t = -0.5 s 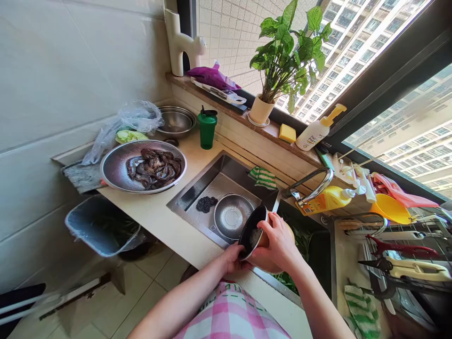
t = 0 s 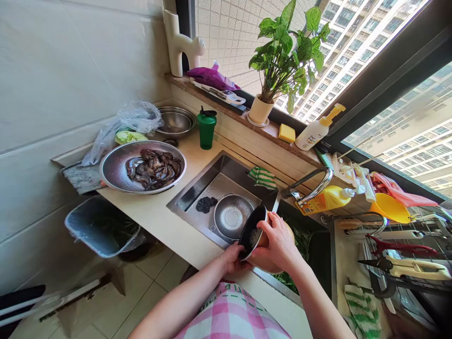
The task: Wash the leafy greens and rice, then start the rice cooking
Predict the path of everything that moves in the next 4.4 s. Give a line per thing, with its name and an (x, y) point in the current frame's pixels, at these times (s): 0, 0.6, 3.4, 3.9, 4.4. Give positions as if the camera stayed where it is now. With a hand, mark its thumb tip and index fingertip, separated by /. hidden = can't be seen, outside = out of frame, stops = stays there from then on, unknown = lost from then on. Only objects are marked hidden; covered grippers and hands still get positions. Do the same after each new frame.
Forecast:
orange rice cooker pot with black interior: (263, 238) (269, 250) (260, 258) stops
left hand: (249, 250)/(249, 244) (253, 249)/(256, 230) unknown
right hand: (252, 250)/(257, 229) (281, 290)/(293, 283) unknown

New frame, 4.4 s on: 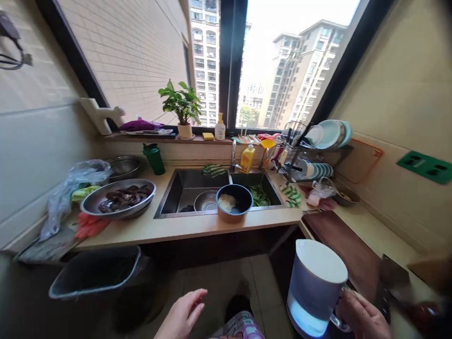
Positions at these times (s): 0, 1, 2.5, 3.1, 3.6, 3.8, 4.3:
orange rice cooker pot with black interior: (234, 203) (234, 203) (234, 210) (232, 210) (228, 206) (225, 207) (219, 200)
clear water pitcher with white lid: hidden (267, 201) (280, 202) (283, 197) (285, 193) stops
left hand: (201, 304)/(207, 295) (203, 238)/(205, 235) (229, 211)/(224, 209) (236, 213)/(235, 215) (219, 200)/(217, 198) (215, 198)/(211, 195) (209, 197)/(206, 196)

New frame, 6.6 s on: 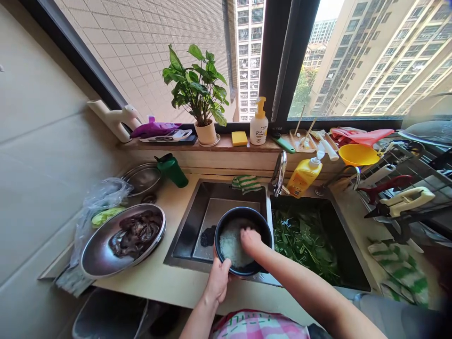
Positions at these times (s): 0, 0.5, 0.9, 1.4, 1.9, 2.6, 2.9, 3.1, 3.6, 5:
orange rice cooker pot with black interior: (243, 241) (238, 240) (236, 236) (227, 230) (229, 228) (229, 225) stops
left hand: (233, 259)/(223, 241) (224, 256)/(210, 235) (222, 251)/(206, 229) (213, 248)/(200, 225) (217, 248)/(206, 224) (219, 246)/(208, 223) (219, 246)/(209, 223) (219, 246)/(210, 224) (219, 247)/(210, 225) (221, 250)/(213, 227)
right hand: (242, 242)/(239, 237) (245, 253)/(243, 255) (244, 238)/(242, 240) (254, 241)/(252, 231) (247, 252)/(242, 233) (246, 247)/(240, 231) stops

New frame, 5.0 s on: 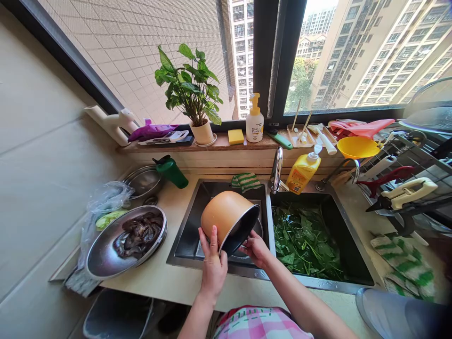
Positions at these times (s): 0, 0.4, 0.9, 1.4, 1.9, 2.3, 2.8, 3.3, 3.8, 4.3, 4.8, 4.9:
right hand: (245, 244)/(242, 230) (246, 245)/(243, 230) (245, 244)/(243, 230) (245, 245)/(243, 231) (246, 245)/(244, 232) (244, 243)/(243, 232) (246, 235)/(247, 234) stops

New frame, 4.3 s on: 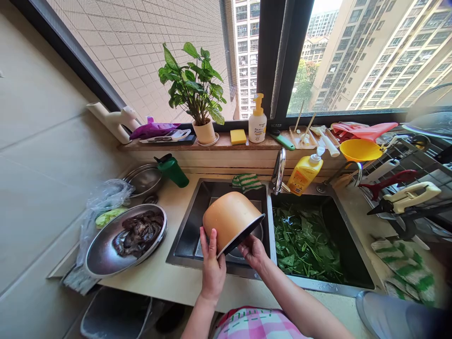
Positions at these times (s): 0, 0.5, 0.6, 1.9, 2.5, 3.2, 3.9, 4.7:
orange rice cooker pot with black interior: (232, 222) (233, 223) (233, 223) (234, 224) (235, 224) (218, 235) (232, 244) (261, 272)
left hand: (218, 249)/(212, 229) (218, 250)/(213, 230) (218, 250)/(213, 230) (220, 250)/(215, 231) (221, 250)/(215, 229) (215, 255)/(211, 248) (221, 259)/(206, 243) (242, 286)/(239, 260)
right hand: (244, 235)/(245, 231) (244, 235)/(244, 231) (243, 235)/(244, 231) (243, 237)/(244, 232) (244, 237)/(245, 233) (252, 233)/(251, 235) (226, 253)/(222, 255) (296, 262)/(294, 246)

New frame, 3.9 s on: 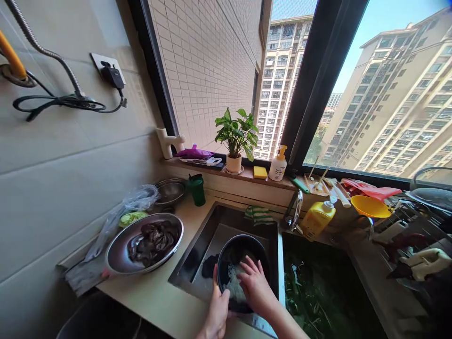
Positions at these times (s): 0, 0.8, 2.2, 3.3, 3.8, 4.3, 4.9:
orange rice cooker pot with black interior: (243, 271) (269, 313) (277, 303) (280, 304) stops
left hand: (231, 284)/(216, 264) (248, 321)/(246, 292) (261, 312)/(242, 278) (262, 315)/(249, 273) (262, 318)/(249, 274) stops
right hand: (239, 277)/(234, 278) (312, 298)/(309, 281) unknown

